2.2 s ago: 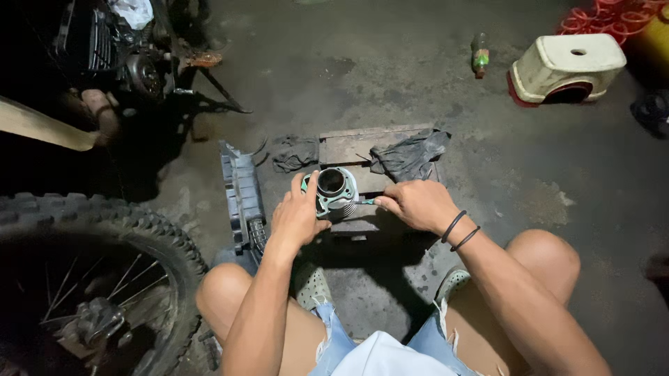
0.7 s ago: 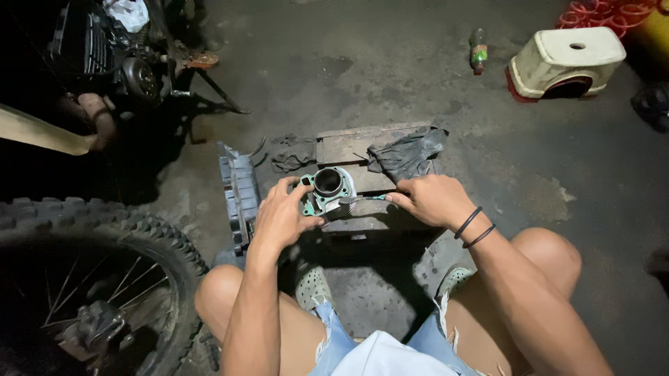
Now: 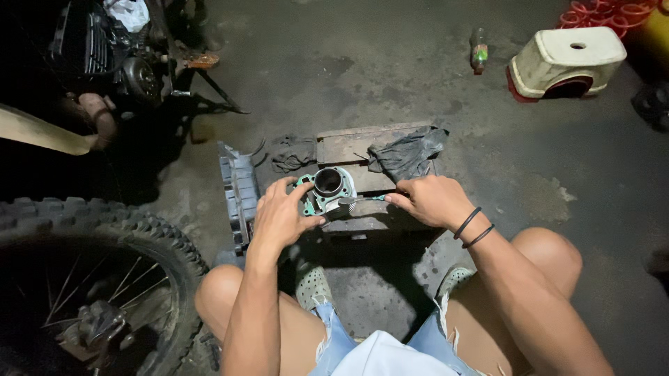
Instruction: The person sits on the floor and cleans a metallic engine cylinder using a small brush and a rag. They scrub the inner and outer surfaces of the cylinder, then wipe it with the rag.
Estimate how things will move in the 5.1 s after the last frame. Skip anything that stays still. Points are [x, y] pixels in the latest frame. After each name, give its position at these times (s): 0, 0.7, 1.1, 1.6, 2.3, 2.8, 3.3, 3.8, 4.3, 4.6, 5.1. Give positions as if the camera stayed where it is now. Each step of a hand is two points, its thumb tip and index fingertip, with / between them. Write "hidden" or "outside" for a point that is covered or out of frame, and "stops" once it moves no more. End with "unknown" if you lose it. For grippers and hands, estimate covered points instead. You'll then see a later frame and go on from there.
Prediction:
metal engine cylinder with green gasket: [328, 192] [327, 192] [327, 192] [327, 192] [329, 191] [336, 190] [346, 177] [347, 178] [338, 180] stops
small green-handled brush: [374, 198] [374, 198] [374, 198] [374, 199] [375, 199] [376, 200] [373, 182] [396, 168] [373, 189] [380, 198] [380, 198]
left hand: [321, 223]/[312, 187] [324, 223]/[311, 186] [324, 222]/[309, 185] [322, 222]/[313, 191] [322, 221]/[311, 183] [331, 222]/[324, 164] [339, 205]/[311, 159] [341, 205]/[308, 162] [340, 214]/[305, 162] stops
right hand: [391, 196]/[407, 200] [392, 194]/[402, 198] [391, 194]/[403, 198] [391, 195]/[404, 199] [393, 195]/[402, 198] [391, 198]/[403, 198] [390, 186]/[402, 191] [412, 178]/[417, 172] [385, 195]/[393, 189] [400, 181]/[406, 171] [407, 171]/[411, 168]

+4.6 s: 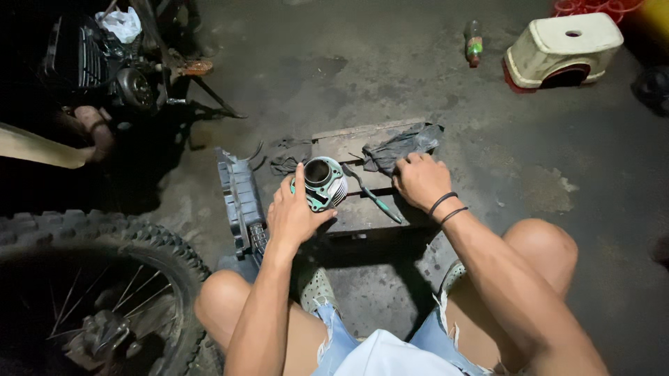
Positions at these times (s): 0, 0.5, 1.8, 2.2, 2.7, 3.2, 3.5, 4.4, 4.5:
metal engine cylinder with green gasket: [321, 183] [321, 183] [310, 194] stops
large grey rag: [402, 146] [404, 145] [348, 187] [348, 180] [335, 172] [327, 172] [307, 165] [370, 176] [411, 141]
thin metal scraper blade: hidden hidden hidden hidden [359, 197] [349, 186] [353, 179] hidden hidden
left hand: [335, 216]/[298, 164] [335, 214]/[298, 165] [326, 179]/[327, 170] [322, 178]/[322, 168] [320, 179]/[309, 165] [305, 168]/[290, 166] [273, 159]/[258, 161] [358, 197]/[353, 172] [330, 185]/[321, 164]
right hand: [395, 179]/[402, 169] [402, 168]/[406, 165] [376, 201]/[371, 183] [374, 210]/[367, 188] [374, 213]/[371, 203] [370, 195]/[367, 191] [385, 193]/[383, 191] [390, 171]/[386, 160] [442, 136]/[436, 124]

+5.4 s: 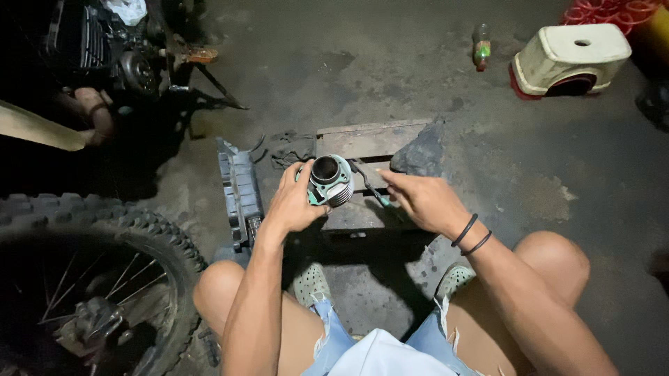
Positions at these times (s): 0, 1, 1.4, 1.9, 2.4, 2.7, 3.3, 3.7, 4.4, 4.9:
thin metal scraper blade: [374, 169] [348, 197] [346, 198] [346, 196] [347, 196] [345, 198] [345, 196] [345, 195] [345, 195] [351, 195]
right hand: [392, 188]/[380, 173] [374, 211]/[357, 199] [372, 214]/[356, 202] [372, 211]/[358, 201] [375, 211]/[358, 201] [374, 210]/[357, 201] [374, 208]/[357, 199] [375, 208]/[357, 199] [374, 209]/[357, 199] [373, 204]/[365, 200]

